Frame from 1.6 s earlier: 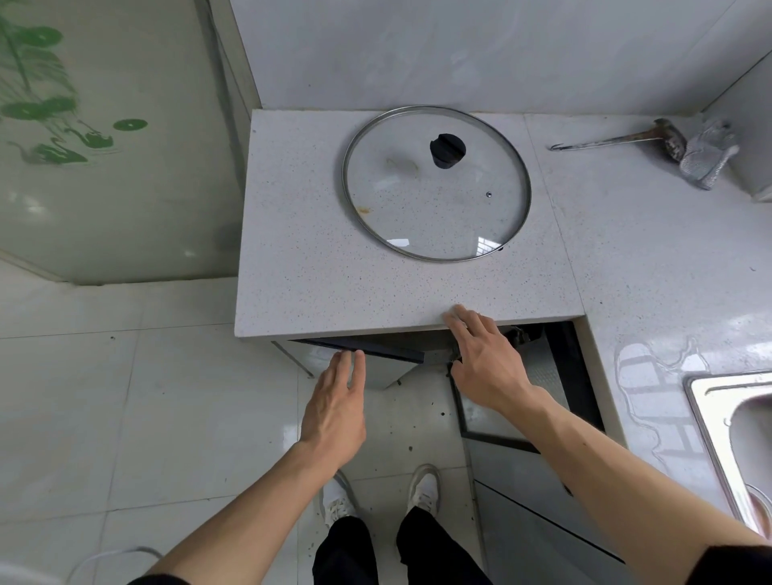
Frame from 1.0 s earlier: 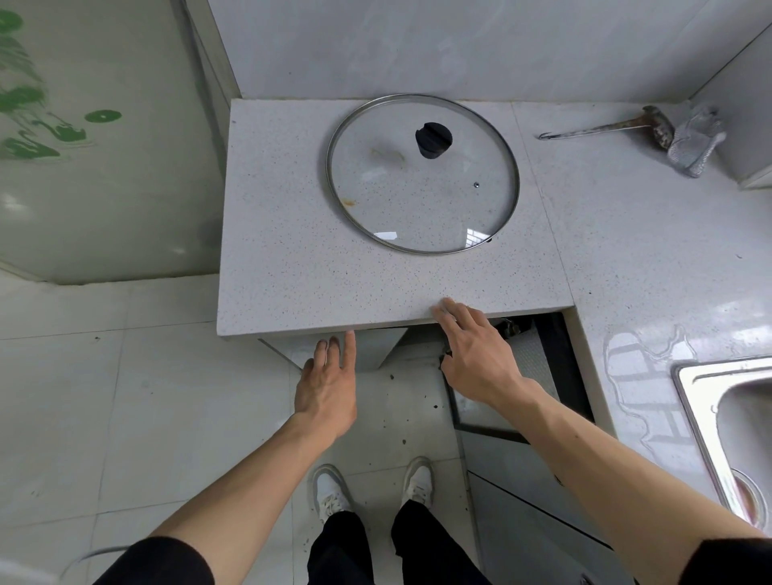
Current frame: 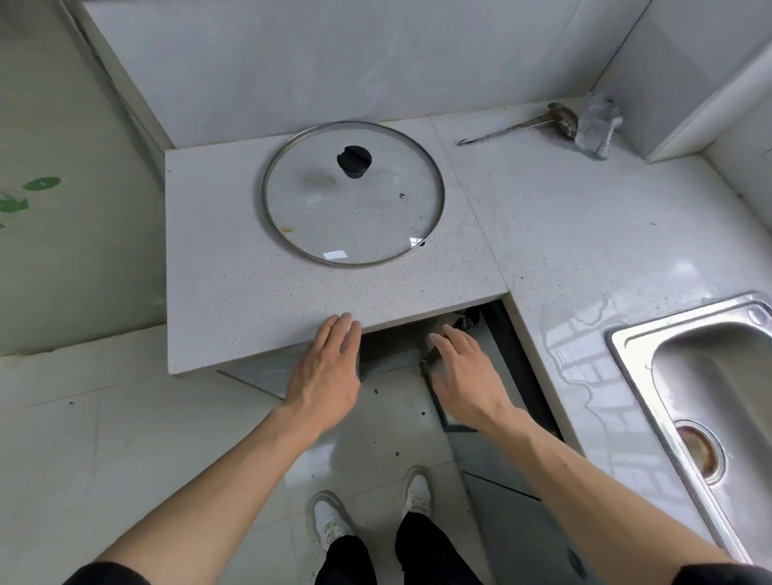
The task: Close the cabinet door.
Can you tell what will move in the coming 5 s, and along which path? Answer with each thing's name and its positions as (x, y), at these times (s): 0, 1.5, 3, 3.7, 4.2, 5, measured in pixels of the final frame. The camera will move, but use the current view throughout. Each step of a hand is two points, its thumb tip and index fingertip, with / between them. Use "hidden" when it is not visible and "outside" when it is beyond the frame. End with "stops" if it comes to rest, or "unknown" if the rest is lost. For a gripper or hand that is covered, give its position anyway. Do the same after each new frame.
grey cabinet door: (482, 368) (473, 376) (433, 352) (418, 343) (410, 346) (407, 350)
left hand: (351, 362)/(353, 314) (360, 370)/(360, 311) (330, 361)/(337, 327) (324, 371)/(336, 329) (326, 365)/(339, 322) (341, 361)/(339, 311)
right hand: (439, 373)/(436, 333) (471, 408)/(496, 357) (433, 413)/(428, 362) (408, 395)/(408, 342) (398, 385)/(399, 331) (416, 364)/(420, 318)

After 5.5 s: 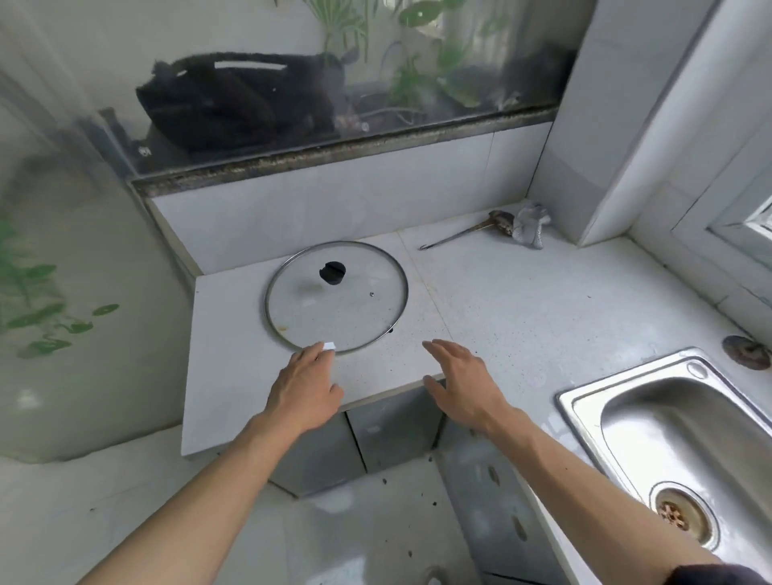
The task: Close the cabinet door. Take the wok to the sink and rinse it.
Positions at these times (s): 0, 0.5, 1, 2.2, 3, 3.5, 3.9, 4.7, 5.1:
left hand: (336, 378)/(331, 344) (426, 327)/(438, 294) (530, 491)/(579, 453) unknown
right hand: (427, 374)/(427, 337) (481, 360)/(502, 317) outside unknown

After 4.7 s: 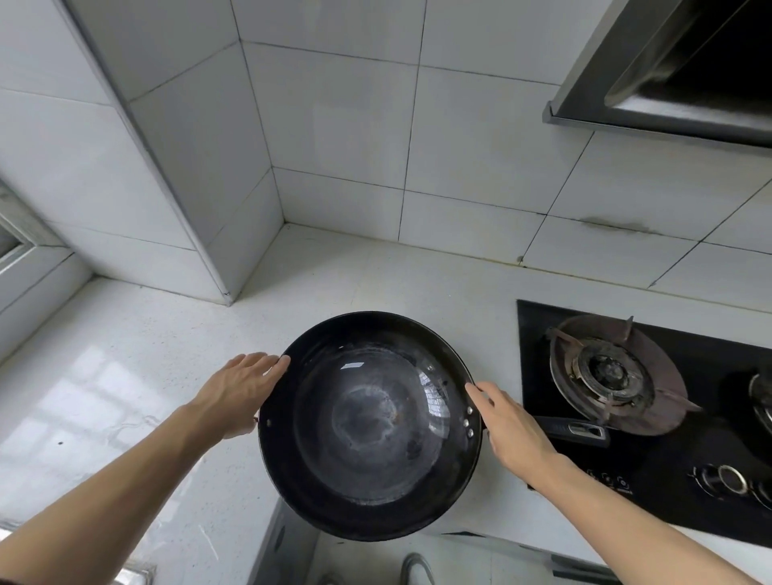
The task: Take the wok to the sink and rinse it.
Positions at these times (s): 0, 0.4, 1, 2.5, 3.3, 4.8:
black wok: (370, 425) (370, 426) (331, 433) outside outside outside
left hand: (253, 416)/(289, 353) (256, 422)/(286, 349) (190, 483)/(208, 392) outside outside outside
right hand: (498, 429)/(468, 381) (498, 429)/(471, 380) (460, 382)/(424, 342) outside outside outside

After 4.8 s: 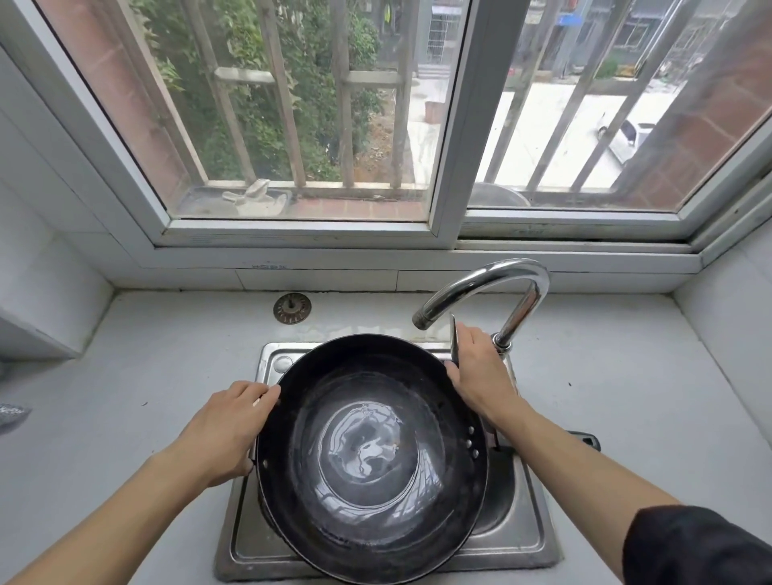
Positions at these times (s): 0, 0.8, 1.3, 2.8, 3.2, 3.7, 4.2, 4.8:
left hand: (261, 456)/(286, 382) (241, 481)/(269, 416) (239, 489)/(265, 415) (235, 479)/(264, 413) (247, 476)/(271, 412) (248, 490)/(270, 411) (220, 459)/(254, 443) (225, 449)/(249, 457)
right hand: (452, 364)/(454, 340) (452, 348)/(453, 339) (453, 350)/(453, 345) (449, 363)/(451, 339) (490, 433)/(478, 402) (506, 456)/(484, 427) (509, 454)/(481, 422) (513, 443)/(491, 421)

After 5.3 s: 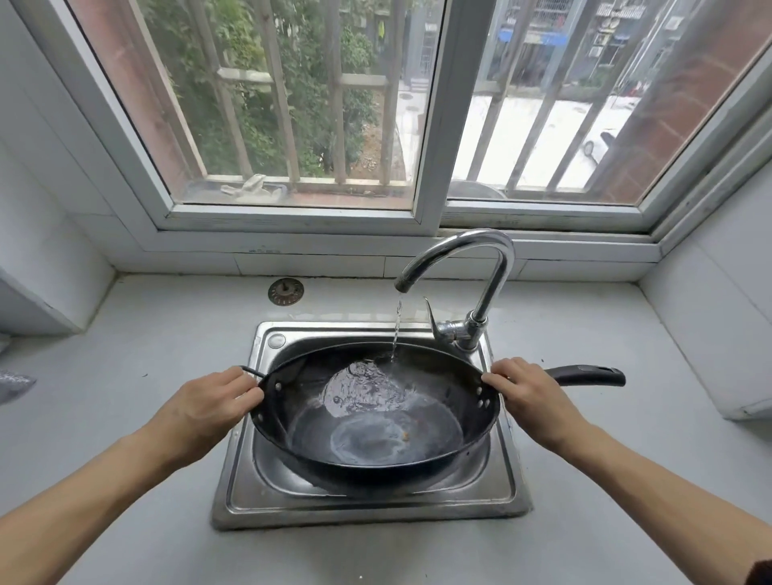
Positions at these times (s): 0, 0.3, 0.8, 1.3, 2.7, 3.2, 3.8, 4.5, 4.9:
black wok: (375, 414) (386, 412) (385, 409) (401, 412) (469, 408) (439, 410) (361, 393) (291, 382) (282, 375)
left hand: (224, 397)/(242, 407) (239, 389)/(258, 399) (241, 383)/(261, 391) (265, 380)/(280, 389) (357, 338)/(360, 349) (326, 346)/(332, 350) (243, 334)/(248, 343) (123, 333)/(144, 341) (98, 333)/(121, 344)
right hand: (515, 393)/(488, 378) (532, 395)/(502, 379) (541, 395)/(508, 381) (580, 393)/(541, 382) (728, 470)/(656, 431) (685, 467)/(620, 429) (559, 411)/(516, 388) (450, 365)/(437, 364) (429, 357)/(417, 350)

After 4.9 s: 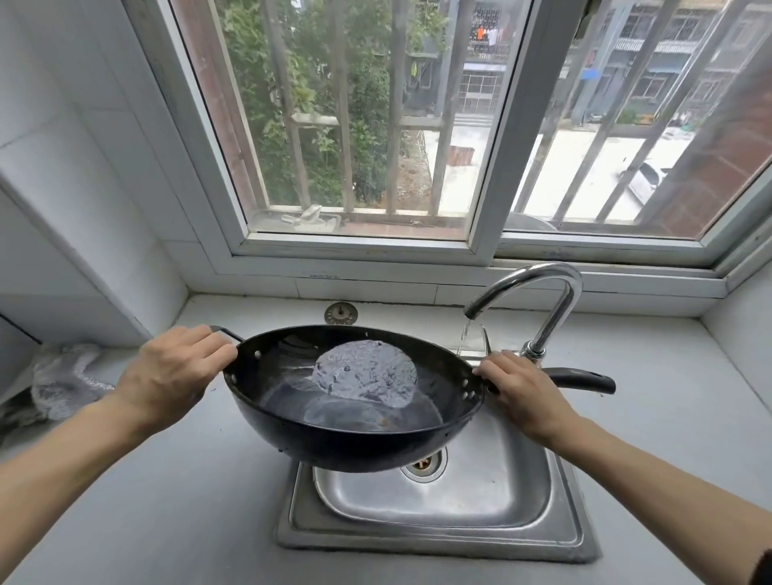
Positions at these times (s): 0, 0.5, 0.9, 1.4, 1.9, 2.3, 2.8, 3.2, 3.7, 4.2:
black wok: (355, 396) (369, 379) (376, 374) (390, 414) (411, 442) (409, 453) (411, 461) (410, 462) (408, 443) (402, 385)
left hand: (200, 348)/(217, 359) (217, 343)/(232, 354) (225, 337)/(246, 343) (248, 383)/(265, 393) (278, 417)/(301, 414) (282, 429)/(305, 419) (293, 453)/(314, 409) (298, 463)/(315, 412) (299, 455)/(306, 399) (287, 421)/(288, 362)
right hand: (493, 386)/(482, 378) (495, 367)/(490, 358) (501, 366)/(497, 356) (512, 389)/(507, 388) (537, 428)/(524, 421) (540, 452)/(512, 431) (542, 458)/(512, 440) (533, 453)/(514, 436) (545, 429)/(520, 416) (529, 379)/(512, 369)

